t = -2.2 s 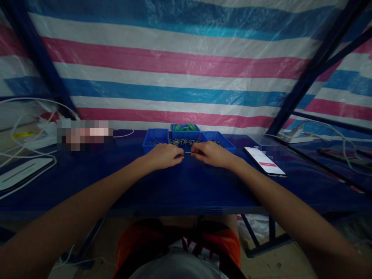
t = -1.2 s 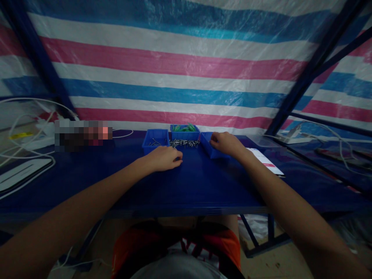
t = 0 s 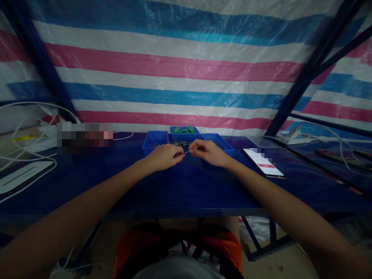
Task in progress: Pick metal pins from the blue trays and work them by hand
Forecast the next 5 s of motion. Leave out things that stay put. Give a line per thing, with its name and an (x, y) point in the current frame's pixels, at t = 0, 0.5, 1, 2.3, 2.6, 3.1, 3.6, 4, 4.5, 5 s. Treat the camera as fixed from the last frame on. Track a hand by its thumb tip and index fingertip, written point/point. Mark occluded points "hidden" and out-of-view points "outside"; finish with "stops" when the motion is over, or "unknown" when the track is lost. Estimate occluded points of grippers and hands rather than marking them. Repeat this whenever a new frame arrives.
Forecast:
left hand: (183, 156)/(182, 157) (183, 155)/(182, 155) (160, 137)/(156, 139) (178, 162)/(173, 166) (177, 163)/(172, 165) (177, 163)/(173, 165) (182, 163)/(179, 162) (182, 161)/(179, 163) (182, 158)/(177, 160) (184, 157)/(180, 159)
right hand: (190, 152)/(189, 152) (190, 153)/(188, 153) (186, 162)/(182, 156) (181, 161)/(178, 152) (182, 161)/(181, 151) (188, 161)/(186, 163) (193, 160)/(186, 162) (188, 161)/(183, 158) (189, 160)/(185, 162) (188, 161)/(188, 162)

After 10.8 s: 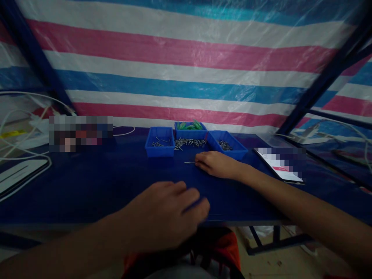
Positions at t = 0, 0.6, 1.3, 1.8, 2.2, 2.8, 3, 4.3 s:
metal pin: (191, 163) (198, 170) (196, 170) (195, 168) (199, 169) (196, 170) (196, 172) (197, 166)
left hand: (180, 205)/(187, 199) (191, 172)/(188, 174) (194, 171)/(191, 173) (190, 170)/(190, 171) (194, 169)/(200, 170) (194, 172)/(190, 173) (194, 173)/(191, 175) (187, 169)/(185, 172)
right hand: (198, 165)/(198, 167) (202, 170)/(202, 176) (201, 170)/(201, 175) (198, 165)/(200, 171) (200, 171)/(203, 176) (199, 172)/(198, 174) (200, 172)/(200, 177) (203, 167)/(203, 169)

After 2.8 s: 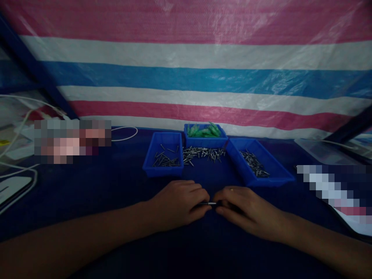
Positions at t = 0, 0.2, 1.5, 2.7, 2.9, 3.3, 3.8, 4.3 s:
left hand: (208, 208)/(203, 207) (209, 209)/(204, 208) (199, 200)/(195, 203) outside/(230, 267) outside (203, 199)/(196, 197) (204, 202)/(194, 205) (209, 210)/(214, 201)
right hand: (217, 209)/(214, 209) (217, 209)/(218, 213) (222, 201)/(222, 203) (222, 203)/(221, 206) (222, 202)/(221, 205) (221, 202)/(220, 202) (222, 198)/(220, 203) (220, 203)/(217, 206)

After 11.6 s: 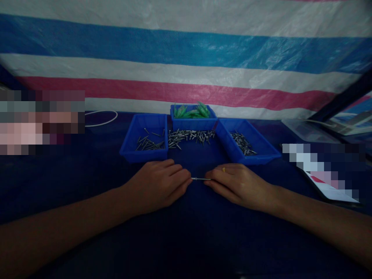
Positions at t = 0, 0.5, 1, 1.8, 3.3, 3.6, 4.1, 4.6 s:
right hand: (208, 184)/(205, 183) (207, 186)/(203, 180) (207, 184)/(204, 181) (208, 184)/(205, 184) (208, 184)/(207, 186) (208, 184)/(208, 187) (210, 186)/(212, 190) (210, 182)/(204, 182)

